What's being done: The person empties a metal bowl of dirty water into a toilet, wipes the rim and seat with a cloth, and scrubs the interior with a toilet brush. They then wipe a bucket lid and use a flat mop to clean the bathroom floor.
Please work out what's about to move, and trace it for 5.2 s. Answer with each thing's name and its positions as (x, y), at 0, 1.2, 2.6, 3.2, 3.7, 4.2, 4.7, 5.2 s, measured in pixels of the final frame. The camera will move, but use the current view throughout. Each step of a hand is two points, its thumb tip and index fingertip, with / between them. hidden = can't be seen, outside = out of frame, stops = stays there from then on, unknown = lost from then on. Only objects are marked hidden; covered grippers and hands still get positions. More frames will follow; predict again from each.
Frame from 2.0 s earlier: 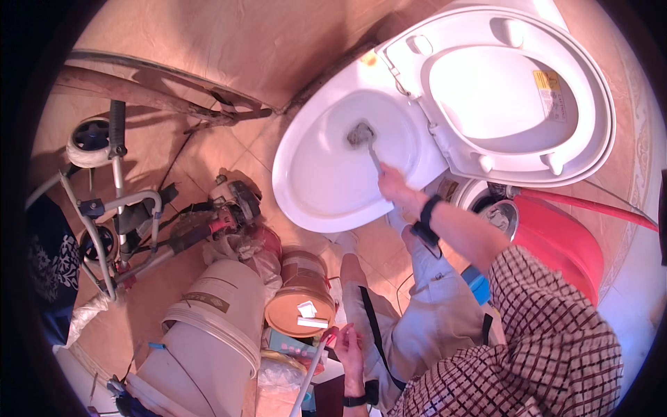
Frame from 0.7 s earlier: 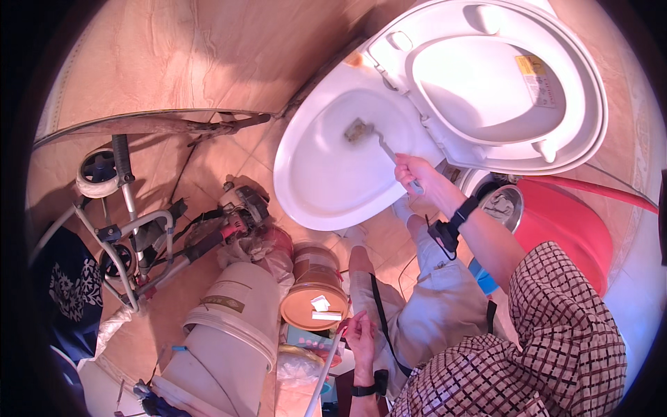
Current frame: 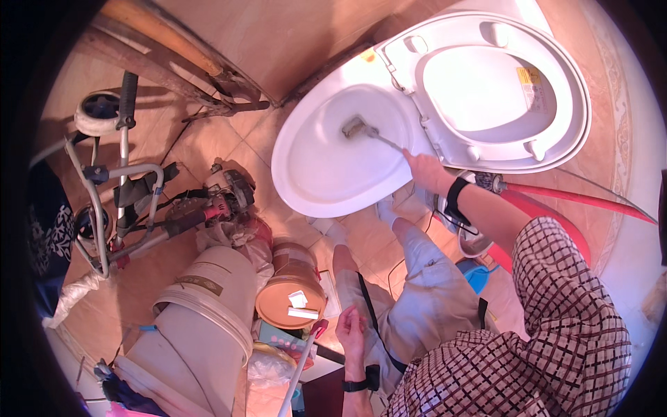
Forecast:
grey toilet brush: (390, 144) (380, 144) (317, 170) (337, 163) (333, 172) (370, 187) (358, 180) (354, 188)
left hand: (356, 312)/(357, 307) (350, 314)/(350, 309) (334, 309)/(335, 302) (337, 313)/(338, 308) (370, 312)/(369, 307) (376, 317)/(374, 311) (376, 319)/(373, 313) (372, 313)/(371, 307)
right hand: (417, 160)/(408, 146) (391, 159)/(384, 150) (329, 190)/(327, 179) (356, 195)/(351, 169) (358, 204)/(344, 182) (407, 190)/(384, 190) (399, 187)/(370, 180) (398, 200)/(376, 190)

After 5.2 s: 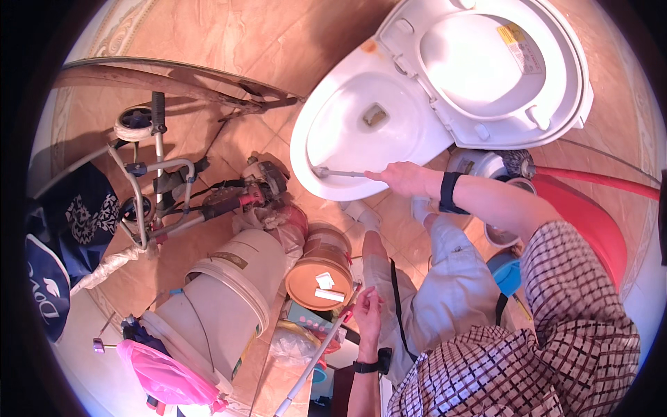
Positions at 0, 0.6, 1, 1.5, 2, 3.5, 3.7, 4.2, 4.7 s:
grey toilet brush: (354, 174) (390, 162) (389, 118) (360, 202) (381, 174) (394, 167) (385, 146) (409, 148) (377, 135)
left hand: (374, 290)/(375, 285) (367, 289)/(369, 284) (358, 287)/(360, 282) (351, 288)/(354, 284) (348, 296)/(351, 291) (354, 272)/(359, 268) (337, 277)/(342, 273) (345, 276)/(349, 272) (349, 276)/(352, 272)
right hand: (395, 183)/(375, 175) (421, 169)/(396, 161) (403, 142)/(398, 119) (380, 215)/(373, 203) (414, 177)/(392, 173) (385, 188)/(388, 178) (378, 168)/(387, 155) (414, 177)/(418, 158) (391, 147)/(390, 129)

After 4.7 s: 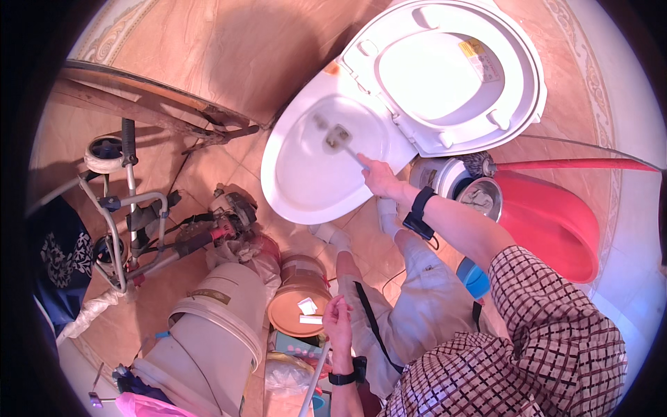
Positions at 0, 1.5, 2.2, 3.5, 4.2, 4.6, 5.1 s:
grey toilet brush: (355, 156) (331, 145) (334, 140) (318, 176) (354, 164) (329, 189) (323, 211)
right hand: (370, 167)/(367, 149) (325, 150)/(326, 145) (329, 144)/(333, 143) (321, 196)/(314, 180) (368, 189)/(360, 175) (356, 210)/(340, 201) (345, 235)/(329, 211)

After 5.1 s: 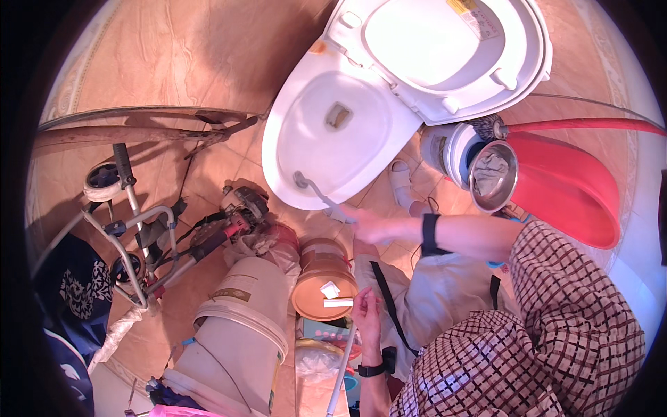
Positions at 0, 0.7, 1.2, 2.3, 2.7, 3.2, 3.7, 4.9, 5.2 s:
grey toilet brush: (329, 202) (381, 145) (356, 160) (359, 157) (345, 188) (364, 182) (344, 185) (355, 137) (362, 144)
right hand: (354, 224)/(336, 201) (399, 176)/(380, 164) (375, 177)/(361, 162) (382, 180)/(363, 164) (381, 202)/(360, 185) (389, 197)/(369, 180) (377, 201)/(358, 182) (370, 158)/(370, 160) (376, 161)/(370, 158)

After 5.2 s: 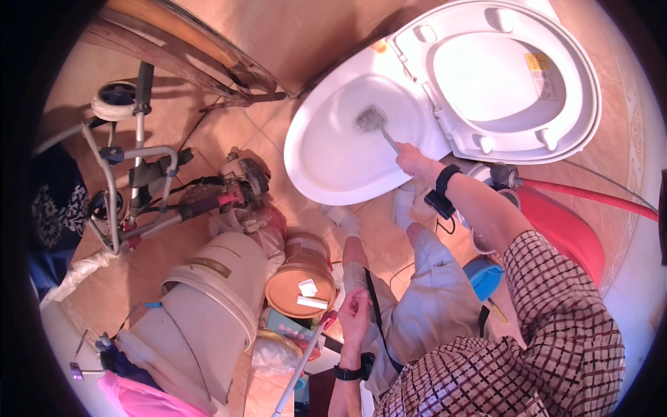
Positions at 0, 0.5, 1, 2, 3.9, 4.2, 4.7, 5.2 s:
grey toilet brush: (390, 140) (392, 167) (387, 165) (377, 182) (528, 178) (527, 180) stops
left hand: (363, 295)/(363, 288) (359, 305)/(360, 298) (366, 312)/(366, 305) (410, 321)/(408, 314) (452, 339)/(448, 337) (465, 326)/(460, 325) (489, 302)/(484, 303) (443, 329)/(438, 333)
right hand: (399, 161)/(393, 156) (418, 200)/(409, 178) (430, 207)/(421, 182) (439, 227)/(431, 200) (547, 204)/(544, 198) (542, 240)/(539, 234) (504, 319)/(501, 321) (519, 317)/(518, 317)

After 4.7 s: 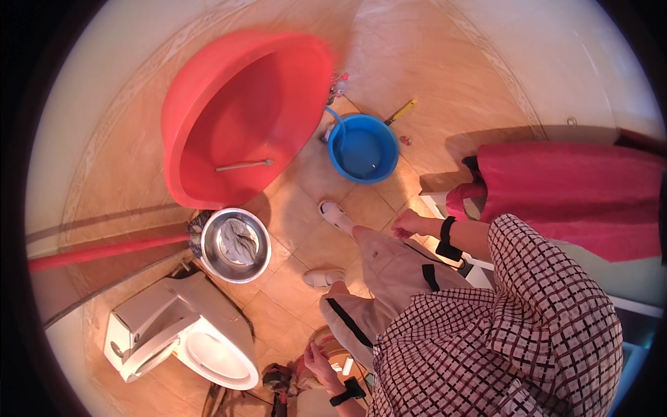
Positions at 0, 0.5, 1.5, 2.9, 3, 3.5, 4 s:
yellow-handled squeegee brush: (399, 114) (399, 114) (384, 88) (283, 152) (284, 143) (267, 141) (259, 155)
left hand: (313, 345)/(318, 344) (353, 360)/(358, 361) (379, 313)/(384, 317) (389, 360)/(396, 358) (391, 352)/(400, 350) (391, 349)/(398, 348) (401, 350)/(408, 348)
right hand: (393, 226)/(395, 233) (421, 142)/(422, 141) (407, 92)/(408, 91) (290, 137)/(292, 137) (285, 135)/(289, 135) (257, 133)/(263, 133) (247, 158)/(248, 148)

